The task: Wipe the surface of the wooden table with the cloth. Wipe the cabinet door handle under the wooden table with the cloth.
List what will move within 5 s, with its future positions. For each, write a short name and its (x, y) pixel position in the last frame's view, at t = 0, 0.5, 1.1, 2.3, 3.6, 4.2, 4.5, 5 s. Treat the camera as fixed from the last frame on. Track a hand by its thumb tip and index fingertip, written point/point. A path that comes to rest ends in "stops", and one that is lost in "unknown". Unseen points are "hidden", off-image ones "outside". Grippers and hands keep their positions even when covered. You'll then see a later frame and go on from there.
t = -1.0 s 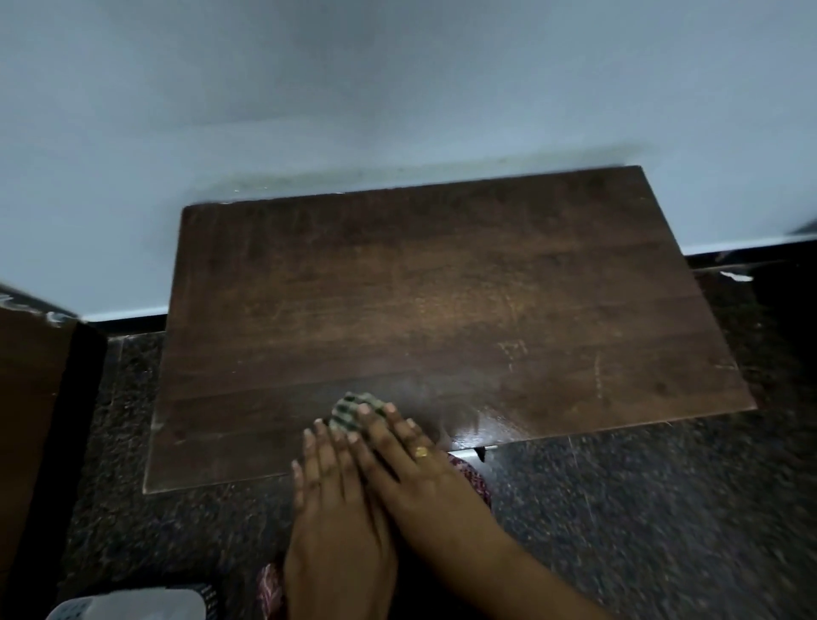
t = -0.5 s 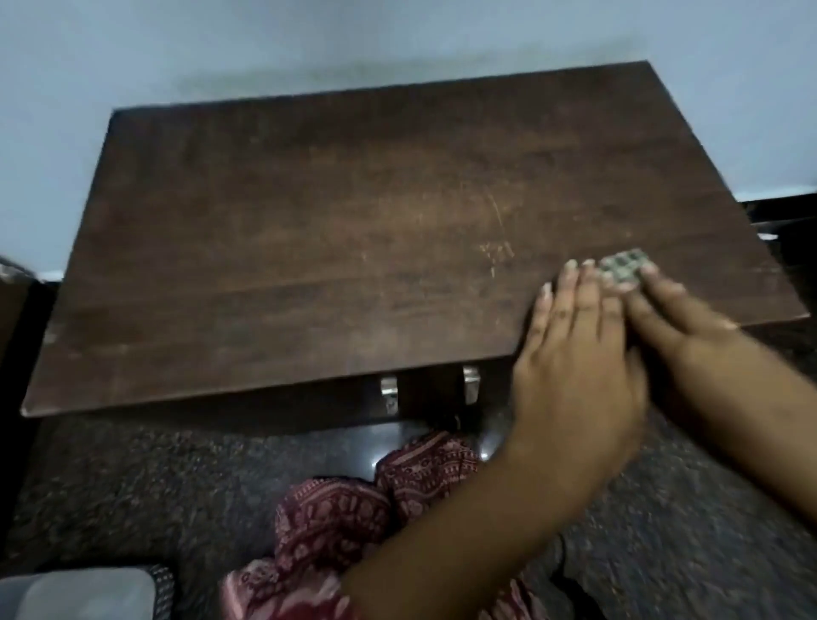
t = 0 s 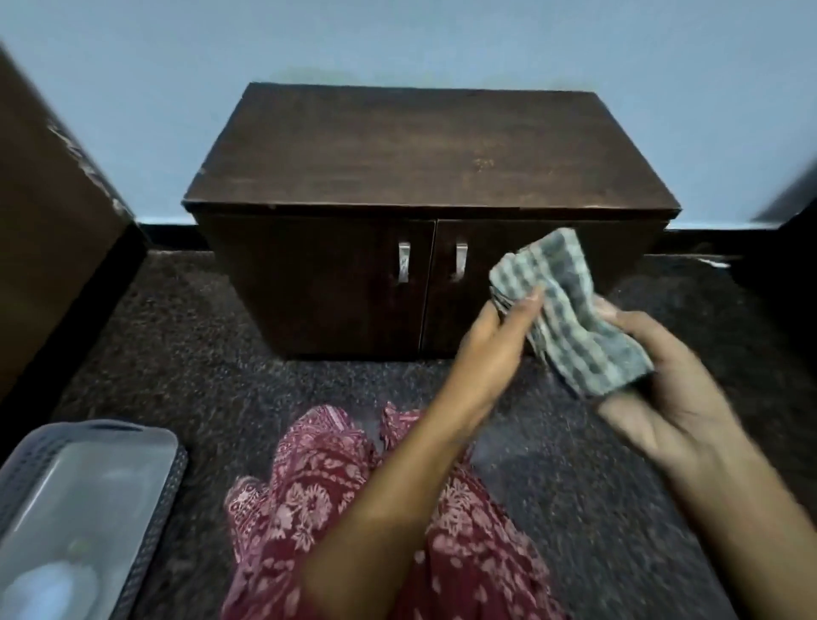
green and white checkered cloth: (568, 313) (457, 284) (463, 302) (456, 305) (454, 313) (405, 291) stops
left hand: (554, 287)/(541, 291) (452, 273)/(452, 281) (451, 266)/(452, 279) (450, 283)/(444, 292) (451, 287)/(445, 296) (391, 254)/(394, 267) (390, 272)/(390, 281) (391, 268)/(390, 278)
right hand: (596, 316)/(553, 284) (463, 280)/(468, 278) (462, 256)/(472, 268) (457, 283)/(469, 284) (455, 287)/(465, 290) (398, 250)/(412, 253) (399, 273)/(411, 273) (402, 267)/(417, 268)

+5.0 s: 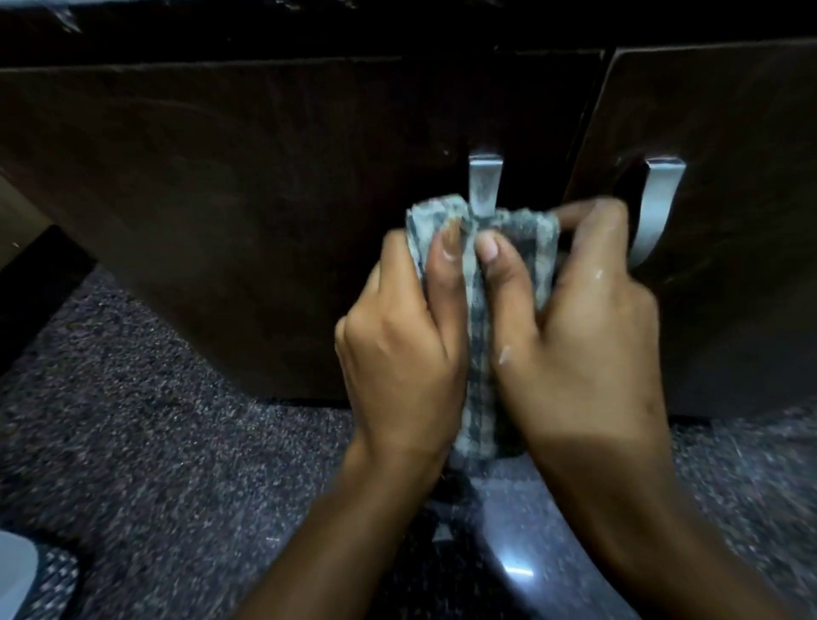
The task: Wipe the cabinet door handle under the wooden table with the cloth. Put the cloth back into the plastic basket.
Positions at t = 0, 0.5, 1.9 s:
green and white checkered cloth: (479, 313) (476, 322) outside
left hand: (442, 229)/(438, 263) (446, 251)/(441, 275) outside
right hand: (478, 224)/(522, 228) (480, 258)/(511, 260) outside

